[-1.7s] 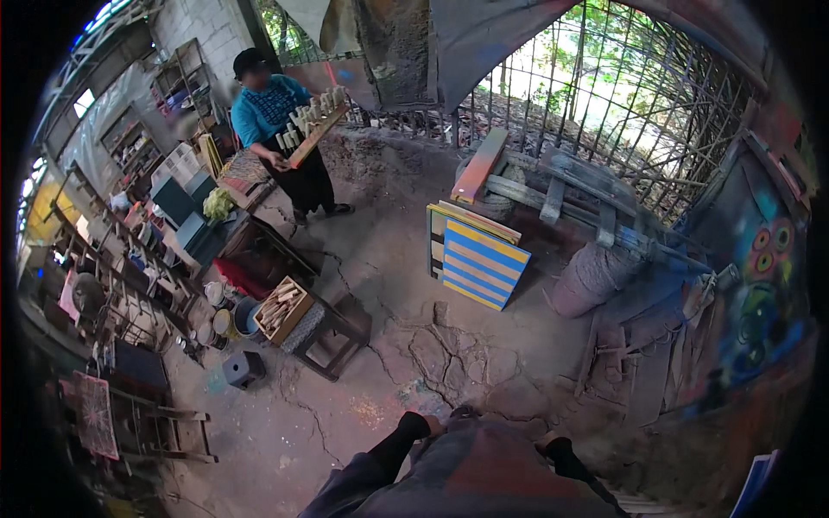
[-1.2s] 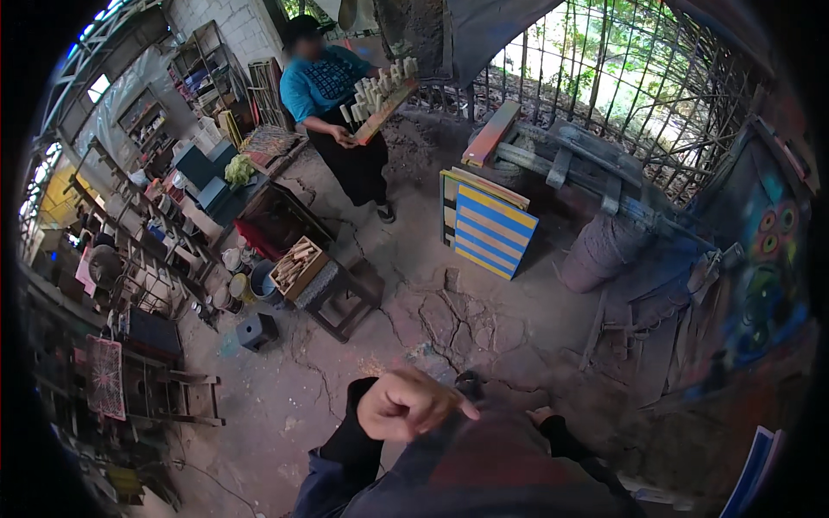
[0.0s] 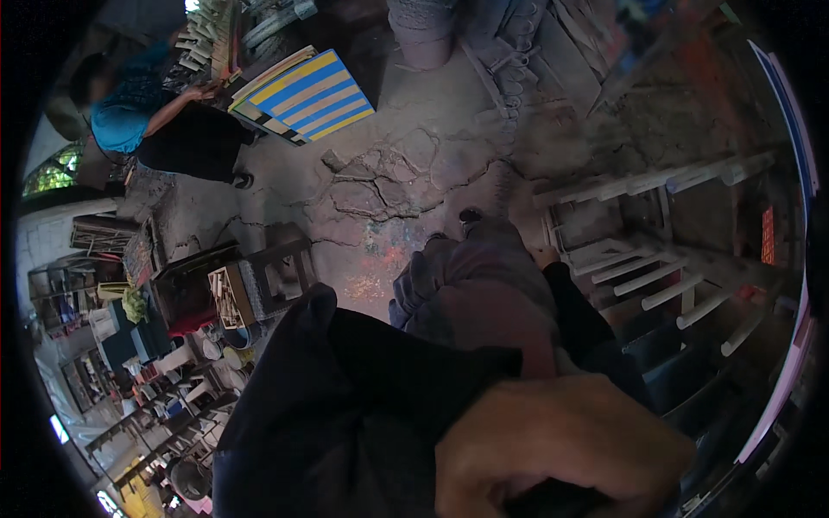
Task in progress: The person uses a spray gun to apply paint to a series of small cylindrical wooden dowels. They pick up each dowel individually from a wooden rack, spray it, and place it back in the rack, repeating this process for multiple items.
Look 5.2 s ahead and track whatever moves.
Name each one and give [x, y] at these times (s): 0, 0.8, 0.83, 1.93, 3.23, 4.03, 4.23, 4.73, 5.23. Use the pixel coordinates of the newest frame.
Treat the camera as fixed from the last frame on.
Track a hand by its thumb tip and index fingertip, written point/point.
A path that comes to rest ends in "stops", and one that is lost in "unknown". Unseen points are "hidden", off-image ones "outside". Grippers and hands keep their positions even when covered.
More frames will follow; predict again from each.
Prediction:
orange wooden dowel rack: [223, 45] [223, 45] [223, 45] [223, 45] [223, 45] [201, 10] [199, 11] [192, 4] [195, 4]
left hand: outside outside outside [231, 411]/[348, 436] [249, 84]/[224, 108] [248, 83]/[227, 102] [248, 84]/[227, 101] [248, 71]/[224, 89] [263, 60]/[240, 78]
right hand: [524, 244]/[533, 255] [517, 298]/[522, 303] [517, 298]/[522, 303] [517, 257]/[522, 262] [461, 85]/[465, 90] [448, 78]/[455, 82] [441, 69]/[445, 73] [274, 58]/[275, 61] [253, 60]/[250, 61]

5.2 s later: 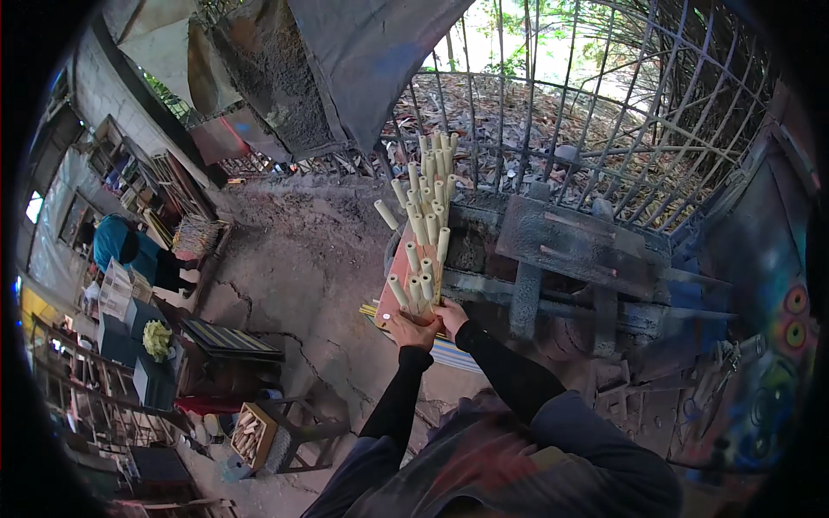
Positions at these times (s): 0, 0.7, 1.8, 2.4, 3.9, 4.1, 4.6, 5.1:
orange wooden dowel rack: [429, 243] [456, 250] [586, 262] [564, 254] stops
left hand: [440, 320]/[403, 310] [411, 306]/[431, 311] [531, 263]/[534, 258] [529, 254]/[534, 258] [530, 250]/[529, 261] [539, 272]/[547, 280] [642, 378]/[649, 360] [619, 340]/[617, 337]
right hand: [430, 304]/[426, 296] [471, 311]/[464, 299] [662, 293]/[652, 290] [642, 257]/[631, 264] [638, 259]/[632, 266] [652, 275]/[647, 275] [630, 352]/[611, 343] [708, 379]/[701, 380]

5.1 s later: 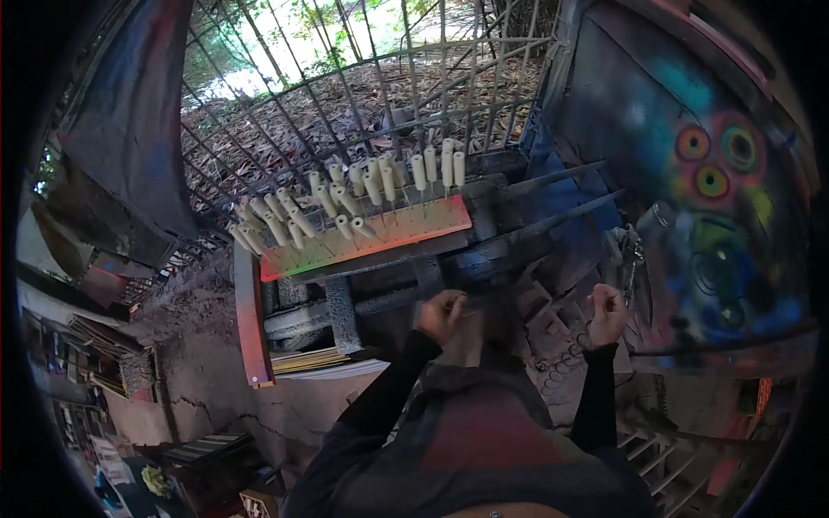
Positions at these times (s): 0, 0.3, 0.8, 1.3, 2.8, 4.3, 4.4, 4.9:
left hand: [458, 301]/[458, 296] [474, 267]/[474, 265] [502, 291]/[500, 288] [510, 290]/[508, 288] [602, 302]/[597, 295] [611, 314]/[611, 314] [610, 314]/[610, 314] [488, 231]/[486, 232]
right hand: [597, 287]/[591, 290] [631, 265]/[642, 260] [627, 241]/[630, 242] [617, 254]/[628, 249] [609, 263]/[618, 229] [619, 258]/[624, 230] [619, 258]/[624, 229] [625, 258]/[632, 230]

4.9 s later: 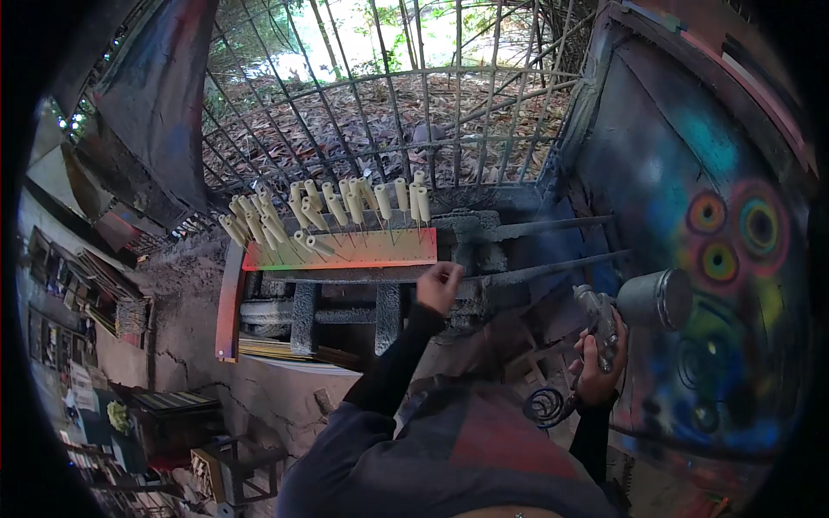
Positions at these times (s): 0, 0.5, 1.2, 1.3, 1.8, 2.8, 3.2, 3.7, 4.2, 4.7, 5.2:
metal paint spray gun: [601, 317] [601, 321] [612, 322] [617, 326] [620, 356] [613, 334] [612, 331] [618, 338] [602, 352] [620, 336] [605, 345]
wooden dowel on wire: [424, 205] [430, 205] [494, 224] [504, 231] [534, 232] [534, 337] [539, 306] [531, 248] [554, 243] [557, 254] [560, 254]
left hand: [461, 272]/[461, 272] [434, 236]/[428, 236] [490, 282]/[494, 283] [490, 289]/[495, 289] [491, 278]/[496, 276] [552, 408]/[560, 407] [537, 380]/[543, 376] [484, 313]/[496, 300] [502, 295]/[506, 295] stops
right hand: [591, 338]/[610, 309] [591, 344]/[609, 314] [601, 347]/[624, 312] [606, 351]/[629, 315] [605, 387]/[635, 346] [599, 354]/[627, 323] [597, 353]/[627, 320] [599, 369]/[632, 328] [590, 380]/[613, 341] [604, 371]/[628, 333] [594, 379]/[617, 339]

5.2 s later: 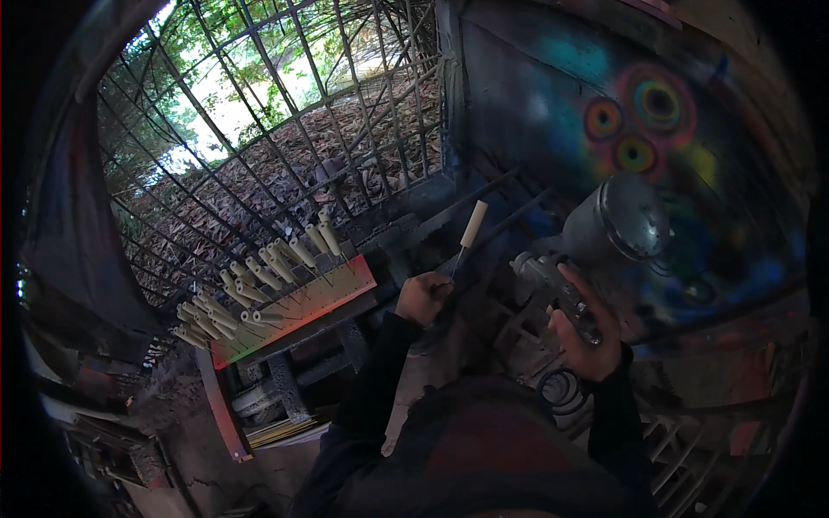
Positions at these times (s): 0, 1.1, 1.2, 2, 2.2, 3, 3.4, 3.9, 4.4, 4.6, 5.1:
metal paint spray gun: [554, 282] [548, 297] [550, 294] [558, 292] [564, 290] [570, 300] [571, 299] [566, 295] [562, 300] stops
wooden dowel on wire: [474, 224] [479, 220] [479, 220] [448, 231] [448, 230] [352, 239] [344, 233] [349, 240] [345, 238] [354, 238] [353, 243]
left hand: [449, 289]/[449, 284] [448, 286]/[446, 282] [449, 286]/[446, 282] [440, 297]/[435, 294] [439, 296]/[433, 294] [371, 274]/[372, 275] [366, 271]/[362, 264] [368, 278]/[367, 275] stops
right hand: [561, 317]/[563, 272] [557, 332]/[556, 288] [560, 329]/[560, 284] [566, 320]/[574, 290] [589, 318]/[593, 308] [570, 321]/[573, 312] [574, 317]/[575, 312] [569, 314]/[570, 309] [565, 320]/[571, 312] [565, 320]/[570, 312] [558, 323]/[564, 315]

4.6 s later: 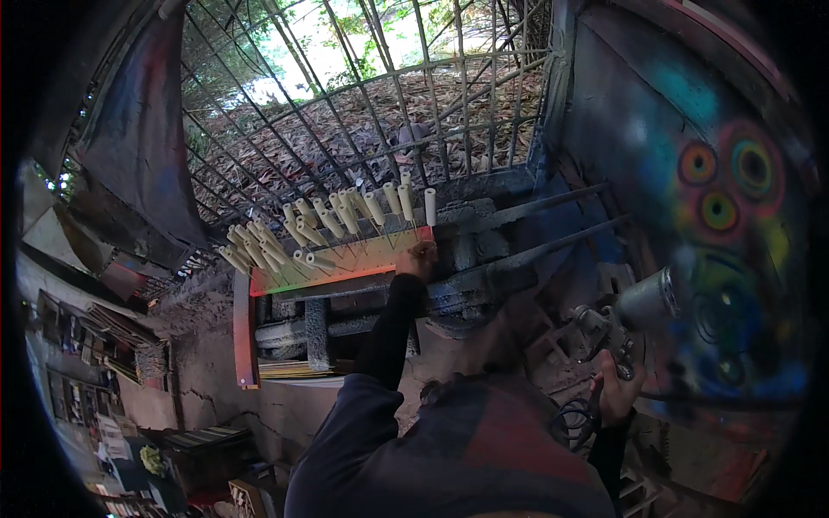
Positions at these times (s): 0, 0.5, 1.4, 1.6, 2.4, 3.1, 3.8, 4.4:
wooden dowel on wire: [405, 203] [405, 203] [400, 204] [403, 212] [562, 231] [564, 235] stops
left hand: [433, 249]/[433, 248] [435, 251]/[433, 250] [418, 236]/[413, 236] [423, 250]/[421, 248] [517, 274]/[519, 270] [516, 279]/[517, 274] stops
right hand: [606, 353]/[613, 346] [600, 353]/[607, 347] [596, 367]/[598, 356] [604, 363]/[602, 346] [596, 371]/[597, 360] [596, 360]/[610, 333] [591, 361]/[606, 331] [599, 359]/[616, 327]

